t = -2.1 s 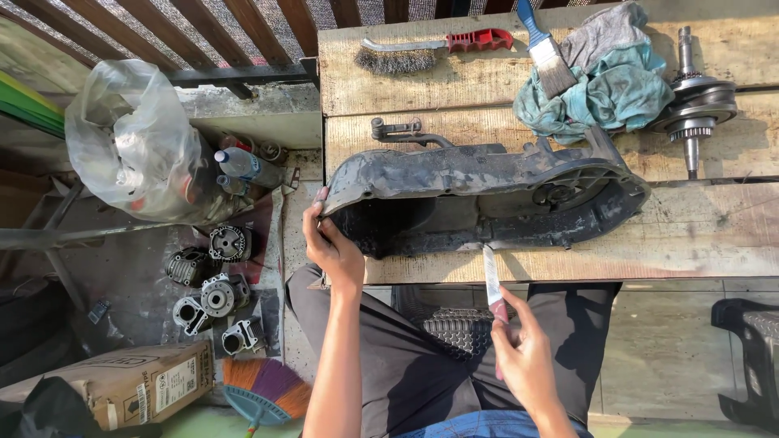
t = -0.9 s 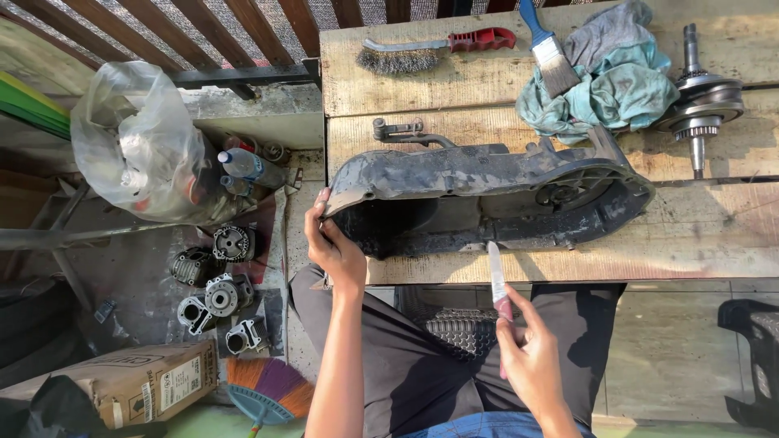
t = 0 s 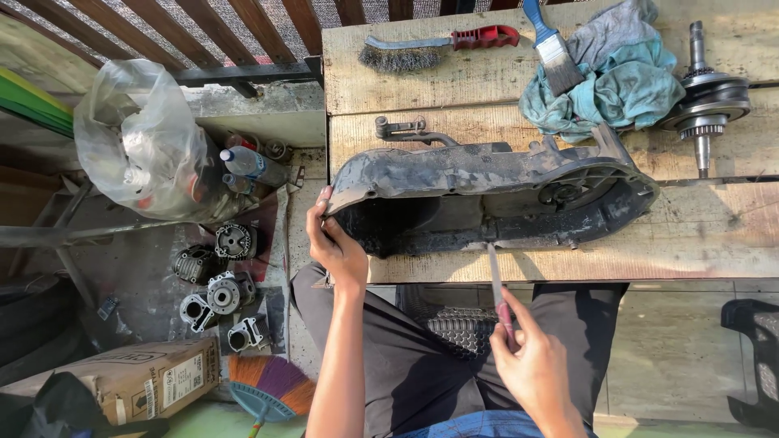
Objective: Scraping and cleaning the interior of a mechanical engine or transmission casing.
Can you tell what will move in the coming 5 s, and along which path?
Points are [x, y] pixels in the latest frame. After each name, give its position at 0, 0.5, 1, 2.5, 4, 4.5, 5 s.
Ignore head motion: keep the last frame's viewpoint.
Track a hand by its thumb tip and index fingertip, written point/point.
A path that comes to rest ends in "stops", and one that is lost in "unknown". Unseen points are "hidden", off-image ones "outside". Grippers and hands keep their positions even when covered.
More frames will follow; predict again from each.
knife with pink handle: [500, 301] [500, 300] [497, 298] [499, 299] [528, 294] [519, 302] [505, 282]
right hand: [504, 332]/[506, 291] [501, 330]/[504, 288] [500, 329]/[500, 285] [500, 328]/[501, 283] [539, 323]/[531, 279] [526, 321]/[515, 281] [513, 304]/[511, 270]

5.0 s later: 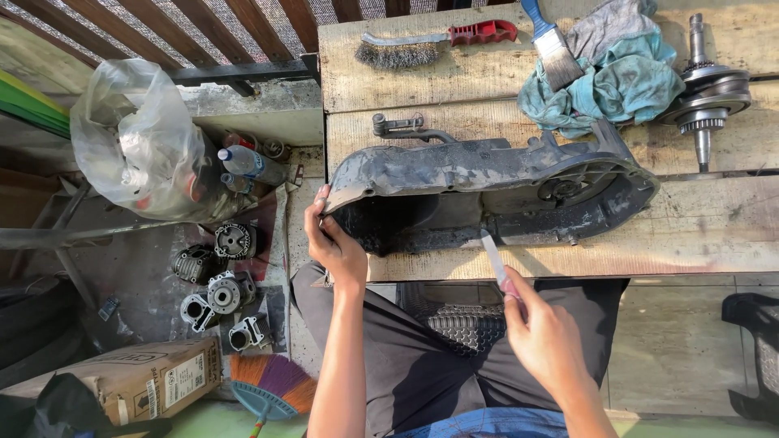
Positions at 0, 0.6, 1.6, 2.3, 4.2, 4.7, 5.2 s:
dark metal transmission casing: [488, 193] [485, 192] [476, 186] [479, 183] [475, 179] [475, 179] [467, 183]
knife with pink handle: [504, 280] [521, 266] [627, 175] [621, 160] [472, 225] stops
left hand: [327, 216]/[322, 200] [324, 206]/[319, 190] [325, 187]/[320, 168] [327, 171]/[325, 154] [323, 169]/[316, 149] [322, 167]/[319, 147] [319, 173]/[315, 152]
right hand: [512, 302]/[511, 268] [528, 293]/[526, 259] [620, 193]/[615, 188] [611, 169]/[612, 158] unknown

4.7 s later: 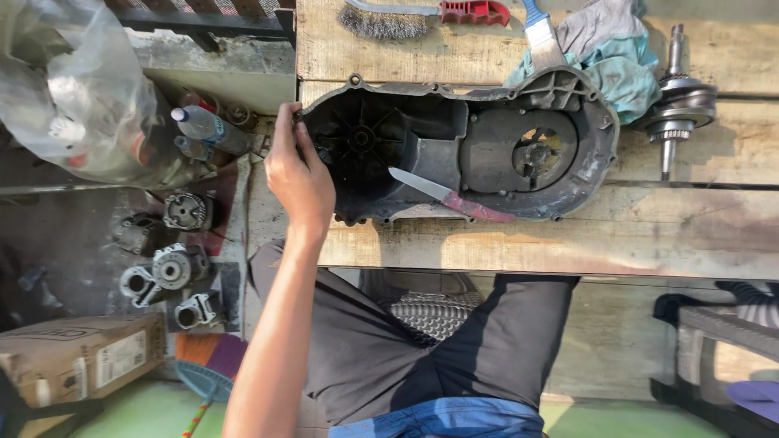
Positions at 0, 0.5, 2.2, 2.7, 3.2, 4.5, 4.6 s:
knife with pink handle: [450, 197] [450, 197] [450, 197] [450, 197] [450, 197] [500, 224] [490, 225]
left hand: [295, 123]/[293, 100] [292, 129]/[289, 106] [295, 129]/[292, 105] [300, 129]/[296, 106] [299, 139]/[294, 119] stops

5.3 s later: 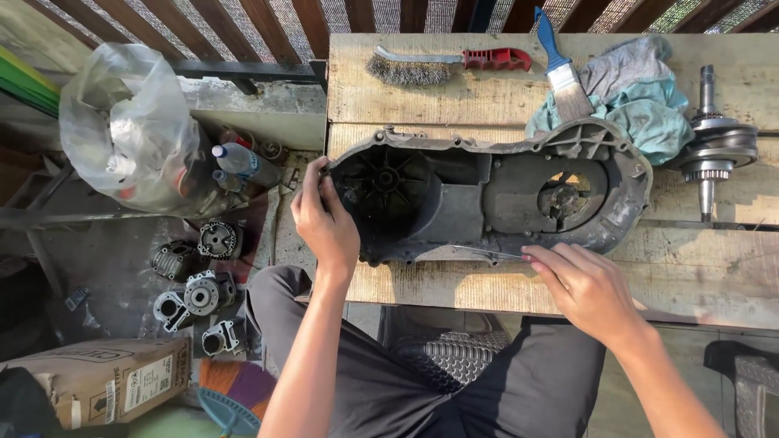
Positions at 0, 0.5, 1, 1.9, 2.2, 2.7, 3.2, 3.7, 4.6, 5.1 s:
knife with pink handle: [520, 257] [512, 264] [516, 254] [522, 257] [522, 254] [506, 258] [506, 252] [506, 251] [500, 256] [495, 252]
right hand: [534, 262]/[524, 249] [531, 269]/[519, 258] [531, 262]/[525, 252] [537, 266]/[530, 251] [537, 263]/[529, 248] [523, 267]/[512, 256] [523, 259]/[512, 249] [522, 259]/[512, 247] [515, 261]/[504, 252] [510, 258]/[501, 248]

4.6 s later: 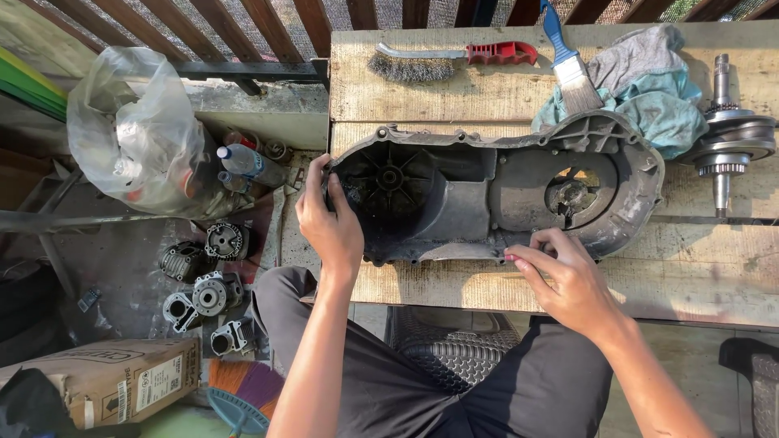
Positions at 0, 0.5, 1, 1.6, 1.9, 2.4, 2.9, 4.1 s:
knife with pink handle: [505, 257] [500, 253] [499, 250] [490, 253] [488, 249] [478, 243] [480, 246] [473, 239]
right hand: [521, 262]/[509, 253] [516, 258]/[507, 249] [514, 257]/[507, 248] [506, 259]/[496, 248] [502, 256]/[494, 245] [489, 248]/[483, 240] [491, 249]/[487, 241] [480, 236]/[479, 230]

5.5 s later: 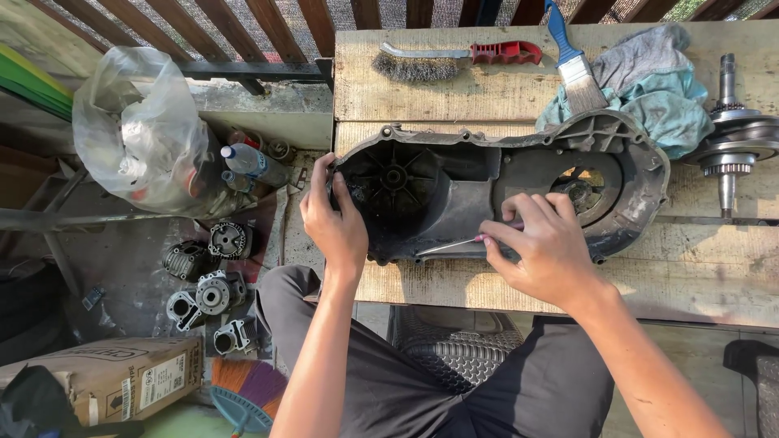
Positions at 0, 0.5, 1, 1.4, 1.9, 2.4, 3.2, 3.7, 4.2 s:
knife with pink handle: [478, 238] [476, 237] [482, 243] [482, 237] [490, 235] [491, 237] [492, 253] [501, 254] [501, 261]
right hand: [486, 235]/[485, 232] [486, 235]/[485, 229] [487, 237]/[488, 232] [492, 233]/[492, 228] [498, 233]/[499, 227] [500, 238]/[499, 232] [504, 257]/[500, 250] [514, 259]/[509, 253] [513, 267]/[510, 258]

